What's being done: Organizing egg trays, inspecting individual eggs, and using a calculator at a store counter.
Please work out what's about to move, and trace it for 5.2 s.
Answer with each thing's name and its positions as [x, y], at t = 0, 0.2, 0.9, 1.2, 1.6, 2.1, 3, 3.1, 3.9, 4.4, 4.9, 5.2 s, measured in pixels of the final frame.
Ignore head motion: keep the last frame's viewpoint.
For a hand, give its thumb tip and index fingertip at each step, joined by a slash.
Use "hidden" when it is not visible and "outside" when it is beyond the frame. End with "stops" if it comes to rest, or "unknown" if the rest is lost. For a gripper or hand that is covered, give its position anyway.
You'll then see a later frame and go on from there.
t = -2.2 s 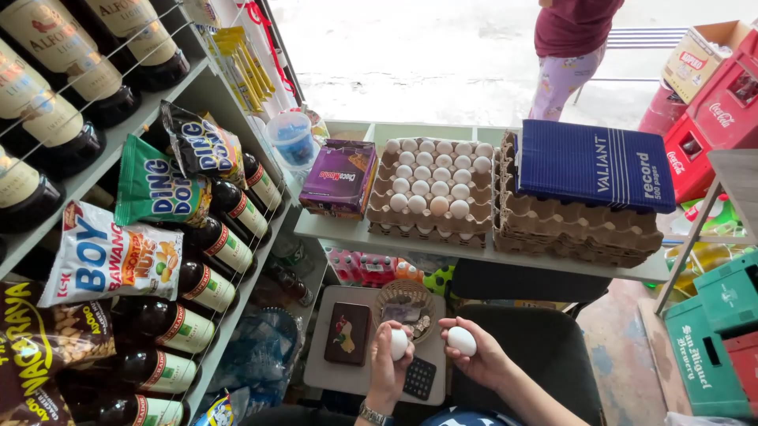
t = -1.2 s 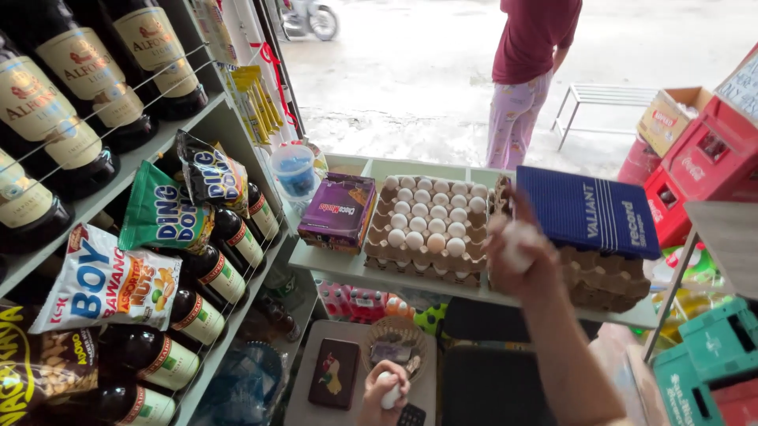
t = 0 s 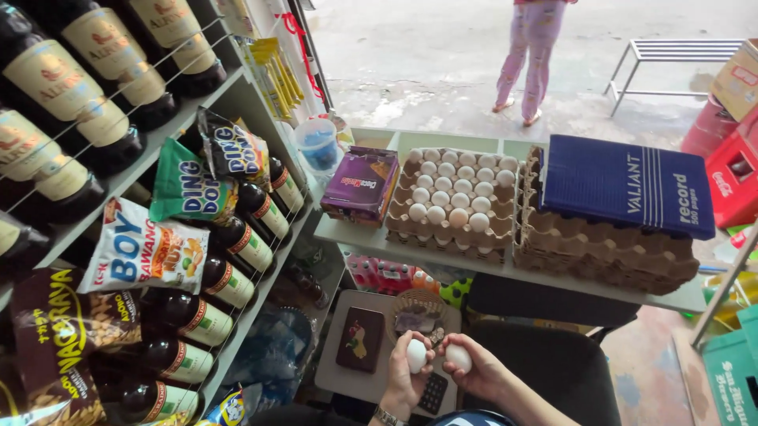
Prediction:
white egg: [457, 357] [458, 357] [454, 356] [466, 360] [466, 327] [424, 162] [414, 163] stops
white egg: [415, 355] [414, 355] [411, 342] [416, 344] [396, 351] [370, 380] [360, 283] [377, 246] [407, 173] stops
left hand: [412, 331]/[421, 339] [412, 333]/[420, 340] [412, 334]/[408, 325] [426, 341]/[415, 327] [399, 344]/[394, 335] [371, 367]/[367, 363] [370, 290]/[364, 272] [391, 253]/[381, 235] [407, 169]/[416, 164] [409, 177]/[413, 173] [408, 171]/[410, 170] [465, 183]/[469, 168]
right hand: [448, 336]/[446, 344] [451, 332]/[447, 342] [447, 352]/[447, 338] [458, 350]/[457, 342] [467, 320]/[465, 308] [413, 166]/[421, 148] [596, 142]/[602, 131] [598, 159]/[608, 149] stops

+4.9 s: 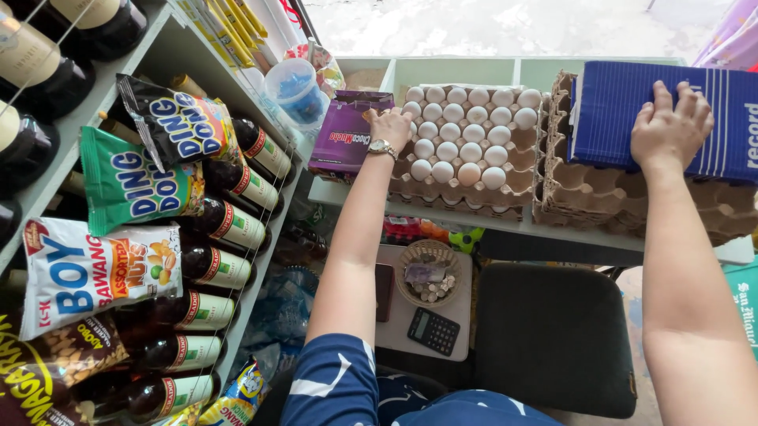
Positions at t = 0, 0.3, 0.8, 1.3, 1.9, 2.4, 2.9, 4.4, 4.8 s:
left hand: [404, 124]/[407, 122] [475, 140]/[479, 119] [511, 155]/[505, 126] [509, 156]/[509, 132] [527, 178]/[520, 161] [527, 178]/[527, 161] [532, 180]/[538, 162] [319, 424]/[300, 416] [331, 390]/[312, 382]
right hand: [651, 102]/[659, 83] [651, 105]/[660, 86] [649, 104]/[660, 83] [654, 105]/[663, 86] [650, 97]/[657, 78] [657, 99]/[666, 77] [664, 100]/[675, 80] [479, 337]/[465, 325] [449, 317]/[459, 296]

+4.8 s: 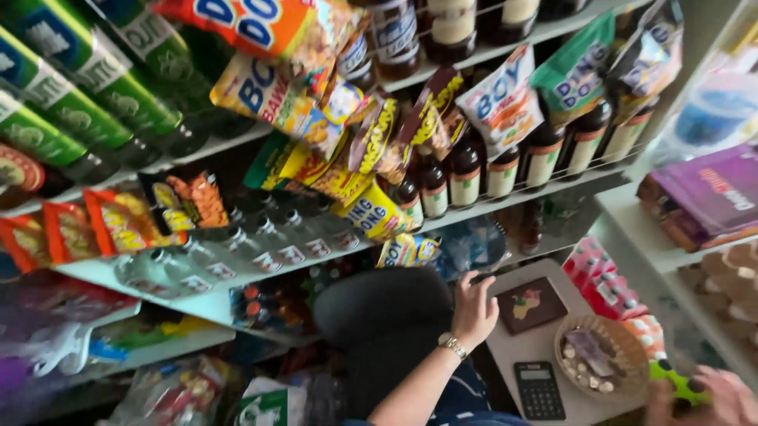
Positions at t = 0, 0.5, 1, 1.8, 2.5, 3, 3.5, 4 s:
left hand: [492, 298]/[492, 278] [477, 324]/[482, 304] [553, 352]/[566, 337] [557, 354]/[570, 339] [544, 356]/[557, 338] [545, 351]/[553, 330] [482, 318]/[479, 295] [512, 280]/[517, 260]

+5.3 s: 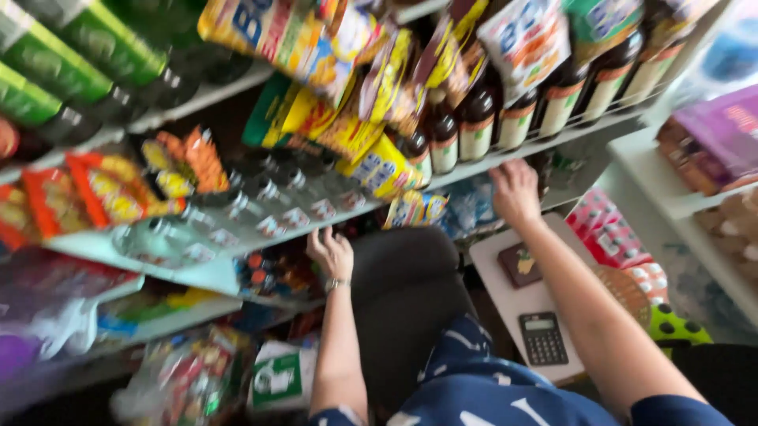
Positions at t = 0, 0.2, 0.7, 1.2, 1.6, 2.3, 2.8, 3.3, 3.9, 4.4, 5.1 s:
left hand: [334, 234]/[329, 224] [342, 232]/[335, 217] [349, 243]/[336, 222] [349, 238]/[327, 223] [423, 229]/[397, 225] [494, 253]/[498, 260] [495, 222]/[508, 224] [469, 170]/[474, 165] [468, 179]/[474, 172] [480, 264]/[479, 271] [477, 294]/[476, 292]
right hand: [500, 183]/[489, 164] [492, 187]/[484, 175] [502, 206]/[485, 180] [618, 323]/[618, 284] [711, 411]/outside [669, 404]/[721, 401] [654, 397]/[695, 393] [673, 418]/[713, 413] [687, 418]/[723, 409] outside outside

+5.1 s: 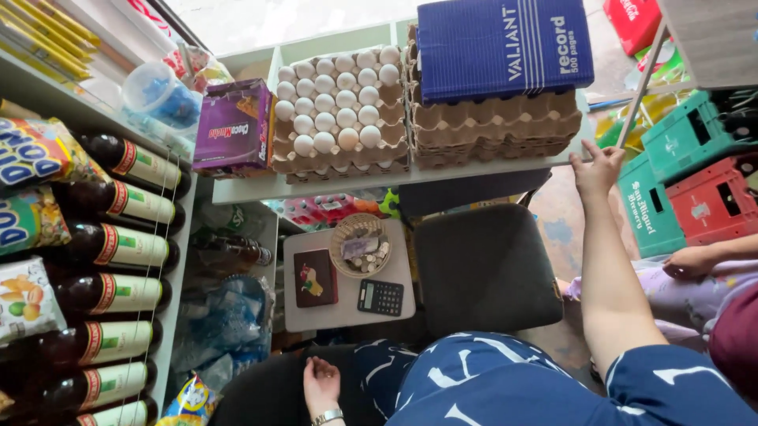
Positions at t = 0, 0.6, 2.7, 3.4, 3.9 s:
left hand: [310, 356]/[308, 355] [287, 342]/[286, 339] [235, 270]/[231, 260] [301, 287]/[300, 285] [351, 271]/[350, 269]
right hand: [571, 149]/[584, 138] [538, 157]/[594, 146] unknown

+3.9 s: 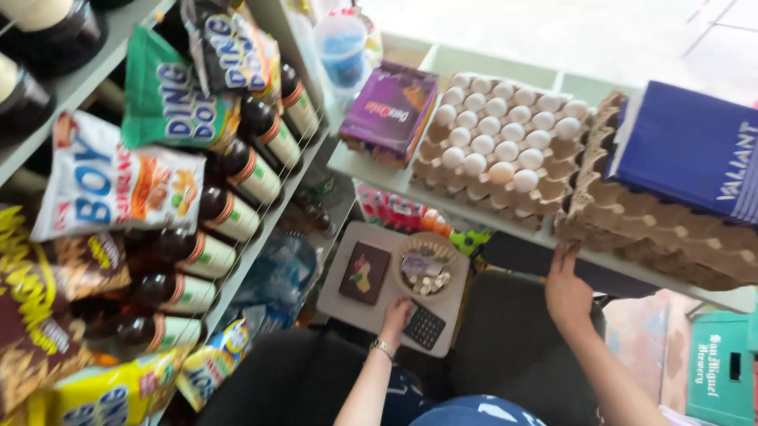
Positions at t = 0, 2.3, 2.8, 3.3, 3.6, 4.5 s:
left hand: [415, 296]/[412, 292] outside outside [300, 134]/[303, 121] [356, 256]/[359, 243] [342, 315]/[342, 320]

